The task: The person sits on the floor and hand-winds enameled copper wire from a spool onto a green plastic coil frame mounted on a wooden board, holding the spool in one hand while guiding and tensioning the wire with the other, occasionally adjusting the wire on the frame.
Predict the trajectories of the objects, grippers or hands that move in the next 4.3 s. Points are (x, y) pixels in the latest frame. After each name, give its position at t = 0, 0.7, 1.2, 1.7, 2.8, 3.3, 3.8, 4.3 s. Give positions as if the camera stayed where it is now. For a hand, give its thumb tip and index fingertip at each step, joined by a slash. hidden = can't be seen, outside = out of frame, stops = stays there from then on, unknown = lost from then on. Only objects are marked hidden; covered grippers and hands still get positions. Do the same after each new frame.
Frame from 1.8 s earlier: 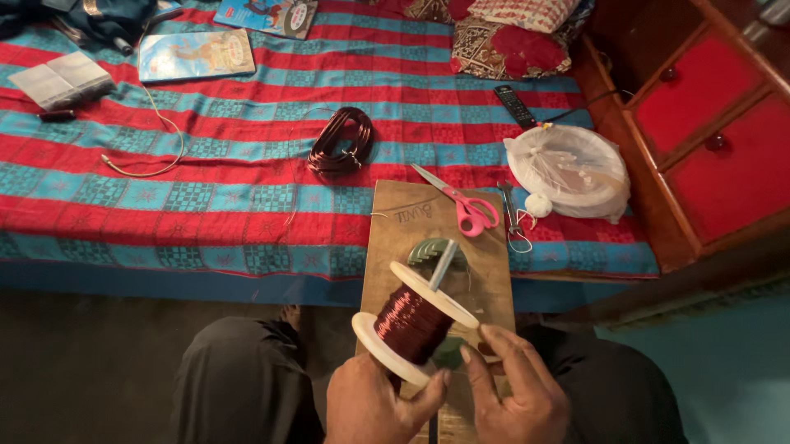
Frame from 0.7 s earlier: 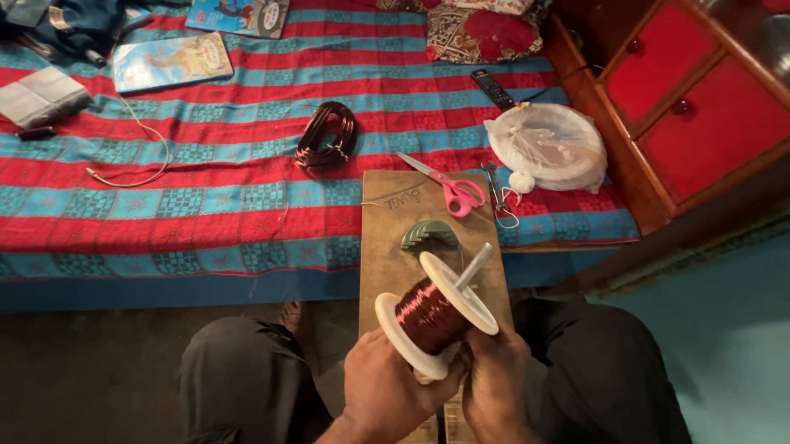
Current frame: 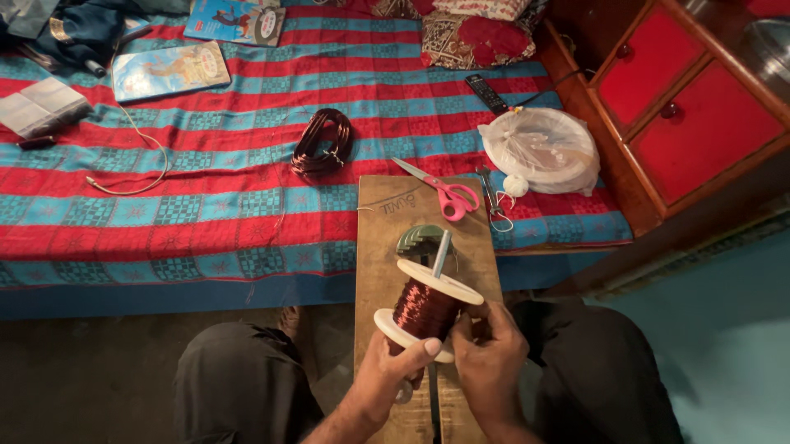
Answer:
white spool of copper wire: (427, 310) (427, 310) (422, 300) (307, 240) (374, 235) (463, 252) stops
metal spindle rod with knob: (426, 312) (424, 312) (417, 303) (306, 247) (371, 235) (381, 305) (379, 286) (397, 309)
left hand: (434, 341)/(430, 347) (408, 329)/(420, 350) (380, 309)/(411, 339) (317, 253)/(322, 278) (368, 274)/(374, 262) (374, 336)/(353, 336) (332, 342)/(332, 332) (364, 345)/(355, 355)
right hand: (461, 318)/(467, 308) (467, 319)/(458, 298) (472, 318)/(465, 320) (610, 283)/(582, 280) (480, 276)/(462, 284) (523, 255)/(491, 276) (479, 272)/(471, 290) (474, 272)/(469, 273)

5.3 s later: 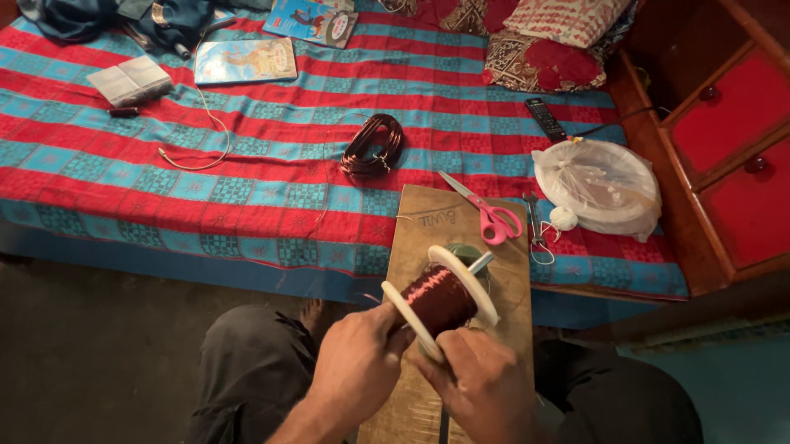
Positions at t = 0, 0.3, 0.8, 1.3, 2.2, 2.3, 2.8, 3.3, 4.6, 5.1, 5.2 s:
white spool of copper wire: (439, 302) (438, 319) (329, 218) (310, 183) (289, 169) stops
metal spindle rod with knob: (426, 307) (436, 315) (326, 218) (301, 192) (282, 177) stops
left hand: (412, 330)/(407, 319) (405, 349)/(416, 350) (311, 260)/(319, 263) (299, 204)/(292, 201) (285, 202)/(267, 186) (285, 201)/(258, 182) (468, 299)/(468, 316) (416, 320)/(427, 294) (431, 310)/(447, 314) stops
right hand: (416, 362)/(445, 358) (592, 294)/(570, 305) (785, 297)/(766, 291) unknown

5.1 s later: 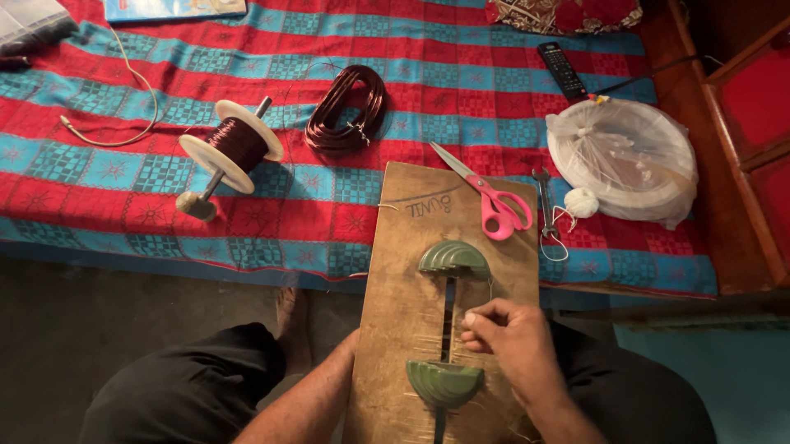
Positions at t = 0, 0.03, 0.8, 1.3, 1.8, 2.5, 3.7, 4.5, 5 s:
left hand: (418, 302)/(435, 304) (417, 302)/(434, 304) (409, 312)/(427, 315) (403, 316)/(422, 318) (404, 316)/(424, 318) (410, 309)/(431, 312) (416, 307)/(440, 312) (415, 301)/(436, 303) (397, 310)/(414, 310)
right hand: (470, 315)/(466, 317) (467, 318)/(464, 320) (446, 333)/(450, 341) (431, 321)/(439, 331) (411, 409)/(404, 381) (468, 385)/(474, 389) (407, 310)/(409, 314) (353, 344)/(358, 324) (408, 394)/(415, 387)

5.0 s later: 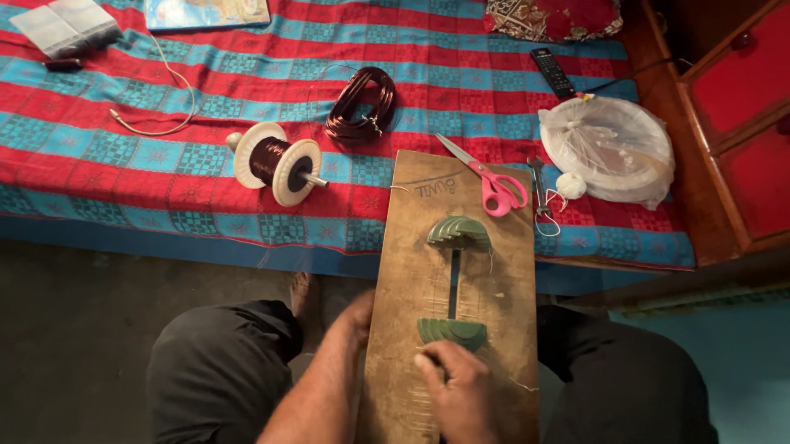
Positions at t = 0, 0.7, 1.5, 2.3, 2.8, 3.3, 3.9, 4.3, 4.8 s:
white spool of copper wire: (276, 163) (276, 163) (288, 138) (320, 130) (322, 142) (250, 109) (390, 187) (352, 153) (282, 111)
metal spindle rod with knob: (278, 162) (278, 162) (288, 140) (320, 131) (324, 139) (255, 107) (393, 183) (351, 153) (284, 108)
left hand: (405, 293)/(420, 294) (393, 282)/(409, 289) (262, 178)/(276, 152) (331, 183)/(300, 174) (336, 199)/(309, 194) (295, 185)/(263, 176) (391, 226)/(373, 216) (368, 207)/(343, 208) (329, 179)/(298, 181)
right hand: (418, 358)/(424, 352) (484, 328)/(487, 325) (465, 304)/(471, 299) (481, 292)/(489, 291) (486, 226)/(488, 225) (407, 332)/(405, 323) (519, 285)/(527, 289) (444, 229)/(443, 224) (487, 198)/(511, 175)

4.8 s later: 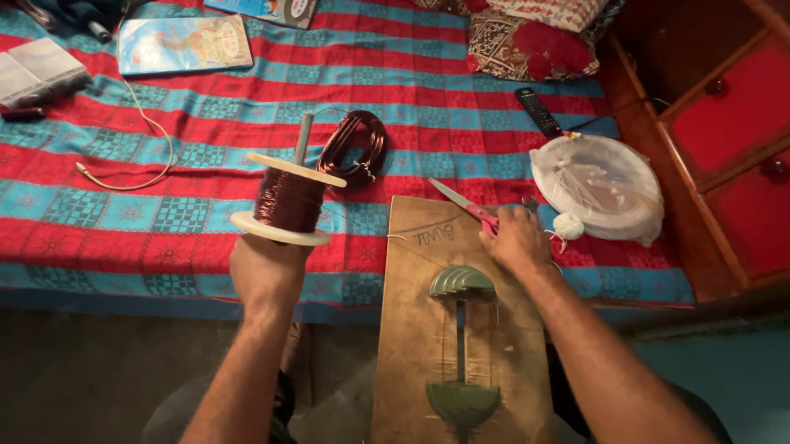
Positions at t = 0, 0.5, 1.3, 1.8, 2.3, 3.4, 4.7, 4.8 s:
white spool of copper wire: (289, 201) (296, 199) (351, 228) (310, 198) (344, 238) (359, 238) (330, 216) (323, 213)
metal spindle rod with knob: (290, 196) (298, 194) (355, 226) (314, 192) (347, 233) (365, 234) (334, 212) (325, 208)
pink-handled scissors: (484, 217) (517, 199) stops
left hand: (322, 230)/(288, 232) (316, 224)/(289, 224) (352, 262)/(326, 255) (319, 227)/(290, 226) (338, 270)/(313, 265) (353, 268)/(328, 262) (331, 247)/(305, 243) (325, 248)/(299, 242)
right hand: (481, 235)/(503, 210) (473, 234)/(478, 225) (483, 436)/(477, 428) (447, 259)/(454, 255) (455, 433)/(459, 425) (522, 387)/(531, 392) (440, 263)/(444, 258) (423, 300)/(423, 297)

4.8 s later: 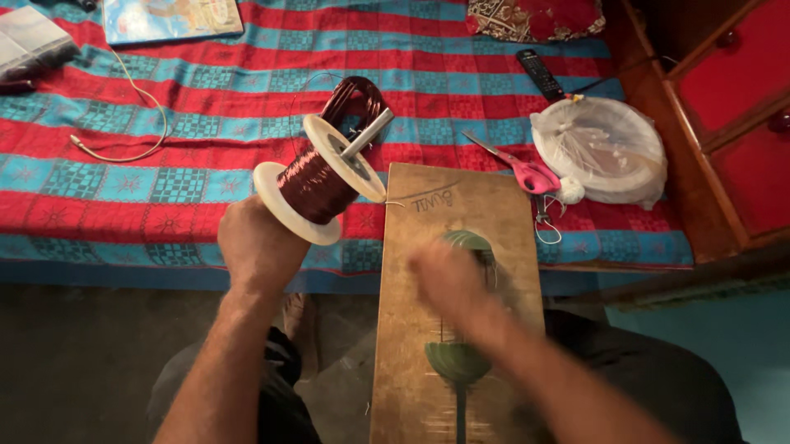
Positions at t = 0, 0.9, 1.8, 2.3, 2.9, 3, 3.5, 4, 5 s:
white spool of copper wire: (320, 181) (318, 180) (335, 188) (356, 204) (314, 178) (331, 196) (354, 198) (372, 220) (364, 212)
metal spindle rod with knob: (322, 176) (323, 175) (341, 184) (359, 199) (318, 173) (336, 191) (359, 193) (375, 216) (369, 208)
left hand: (324, 216)/(297, 211) (325, 211)/(295, 208) (335, 217)/(308, 215) (349, 234)/(324, 226) (325, 210)/(294, 204) (332, 223)/(304, 216) (349, 227)/(323, 221) (345, 245)/(330, 236) (346, 241)/(326, 231)
right hand: (423, 268)/(422, 265) (436, 239)/(433, 232) (448, 229)/(456, 225) (475, 389)/(480, 386) (412, 315)/(410, 306) (417, 375)/(413, 365) (492, 245)/(501, 249) (438, 399)/(438, 393) (471, 393)/(477, 380)

